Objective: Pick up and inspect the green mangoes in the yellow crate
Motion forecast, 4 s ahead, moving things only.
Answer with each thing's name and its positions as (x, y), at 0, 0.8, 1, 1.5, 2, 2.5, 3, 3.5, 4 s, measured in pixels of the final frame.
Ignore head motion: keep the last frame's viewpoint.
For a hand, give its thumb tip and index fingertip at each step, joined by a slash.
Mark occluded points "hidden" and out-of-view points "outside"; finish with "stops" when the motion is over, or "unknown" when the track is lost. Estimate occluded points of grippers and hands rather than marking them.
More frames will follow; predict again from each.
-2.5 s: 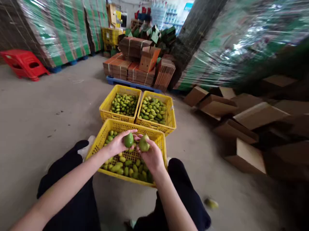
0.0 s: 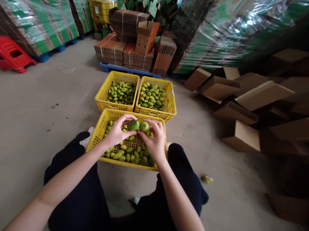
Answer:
green mango: (133, 125) (132, 116) (130, 118) (129, 121) (127, 120) (121, 121) (127, 125) (126, 130) (127, 131)
light green mango: (144, 126) (147, 122) (147, 122) (142, 123) (141, 124) (147, 127) (149, 130) (143, 133) (143, 134)
left hand: (136, 134)/(135, 120) (128, 117)/(132, 110) (129, 117)/(134, 113) (131, 120)/(132, 119) (127, 118)/(131, 119) (121, 116)/(129, 118) (130, 118)/(131, 118) (124, 121)/(131, 116) (127, 122)/(132, 117)
right hand: (139, 131)/(143, 121) (153, 123)/(151, 118) (152, 123)/(149, 119) (144, 127)/(145, 122) (145, 125)/(142, 123) (149, 122)/(144, 118) (150, 124)/(151, 123) (148, 125)/(146, 122) (148, 128)/(147, 124)

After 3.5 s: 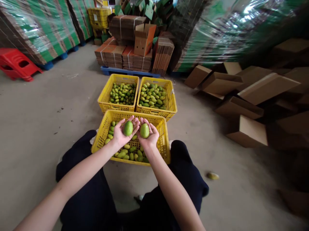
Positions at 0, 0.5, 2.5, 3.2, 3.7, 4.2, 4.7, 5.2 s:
green mango: (128, 128) (129, 129) (83, 122) (63, 141) (73, 136) (83, 135) (120, 133) hidden
left hand: (126, 120)/(132, 115) (129, 121)/(133, 116) (79, 118)/(78, 115) (59, 137)/(60, 132) (65, 133)/(72, 127) (80, 132)/(84, 126) (122, 133)/(123, 129) unknown

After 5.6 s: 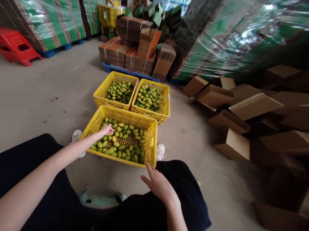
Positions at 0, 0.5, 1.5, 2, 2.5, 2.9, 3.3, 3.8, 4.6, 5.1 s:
dark green mango: hidden hidden (110, 123) (100, 135) (100, 135) (99, 136) (102, 124) (124, 113) (126, 112) (123, 113)
yellow-green mango: hidden hidden hidden hidden hidden hidden (132, 129) (137, 114) (134, 117) (130, 118)
left hand: (111, 123)/(114, 124) (110, 129)/(112, 130) (108, 127)/(114, 125) (103, 133)/(103, 135) unknown
right hand: (142, 175)/(143, 161) (133, 165)/(131, 152) (135, 165)/(134, 159) (133, 144)/(134, 143) (136, 158)/(131, 156) (133, 155)/(132, 157) (131, 131)/(132, 129) (136, 117)/(138, 114) (135, 118)/(136, 115) (132, 120)/(134, 115)

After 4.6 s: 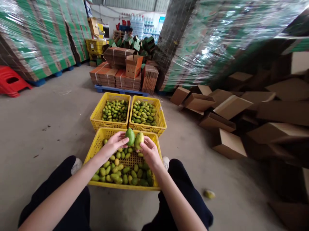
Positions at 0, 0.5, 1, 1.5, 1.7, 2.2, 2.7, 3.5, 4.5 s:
dark green mango: (130, 137) (126, 137) (124, 138) (126, 139) (125, 137) (124, 137) (127, 139) (127, 136) (121, 139)
yellow-green mango: (139, 141) (135, 142) (133, 140) (134, 143) (134, 140) (132, 140) (135, 141) (136, 137) (129, 142)
left hand: (130, 139)/(129, 135) (123, 139)/(126, 131) (126, 140)/(128, 134) (126, 140)/(128, 136) (125, 140)/(127, 136) (127, 140)/(129, 137) (127, 140)/(128, 137) (126, 137)/(128, 134) (124, 142)/(126, 140)
right hand: (140, 143)/(140, 138) (138, 144)/(137, 139) (138, 142)/(136, 139) (133, 145)/(132, 140) (135, 143)/(137, 139) (136, 143)/(135, 138) (134, 144)/(132, 139) (139, 142)/(138, 136) (127, 144)/(126, 141)

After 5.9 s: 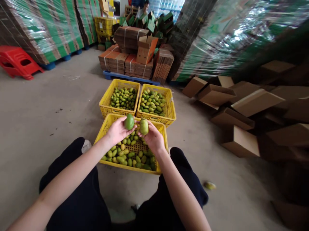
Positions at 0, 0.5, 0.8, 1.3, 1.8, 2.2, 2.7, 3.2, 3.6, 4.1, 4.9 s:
dark green mango: (129, 122) (133, 132) (138, 128) (144, 127) (143, 128) (145, 128) (150, 134) (156, 132) (156, 133) (153, 132) (149, 132)
yellow-green mango: (144, 126) (138, 125) (134, 124) (129, 123) (134, 123) (131, 123) (131, 125) (140, 130) stops
left hand: (127, 118)/(132, 118) (131, 126)/(135, 126) (132, 126)/(136, 126) (136, 127)/(133, 121) (138, 125)/(138, 119) (129, 117)/(136, 120) (129, 119)/(134, 115) (137, 123)/(145, 119) (138, 122)/(145, 119) (139, 119)/(141, 120) (140, 123)/(145, 119)
right hand: (148, 125)/(143, 121) (128, 134)/(133, 125) (136, 129)/(134, 126) (140, 129)/(142, 124) (138, 134)/(141, 123) (145, 129)/(145, 123) (152, 125)/(150, 122) (158, 123)/(159, 119) (162, 122)/(163, 124) (155, 126)/(158, 117) (156, 126)/(154, 123)

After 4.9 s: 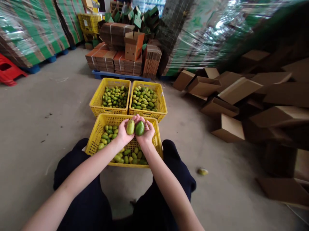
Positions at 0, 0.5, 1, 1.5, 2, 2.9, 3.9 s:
yellow-green mango: (130, 127) (119, 143) hidden hidden hidden hidden hidden
left hand: (130, 120)/(135, 115) (124, 141)/(125, 139) unknown
right hand: (146, 121)/(143, 118) (140, 123)/(143, 123) (139, 123)/(141, 123) (124, 144)/(125, 142) unknown

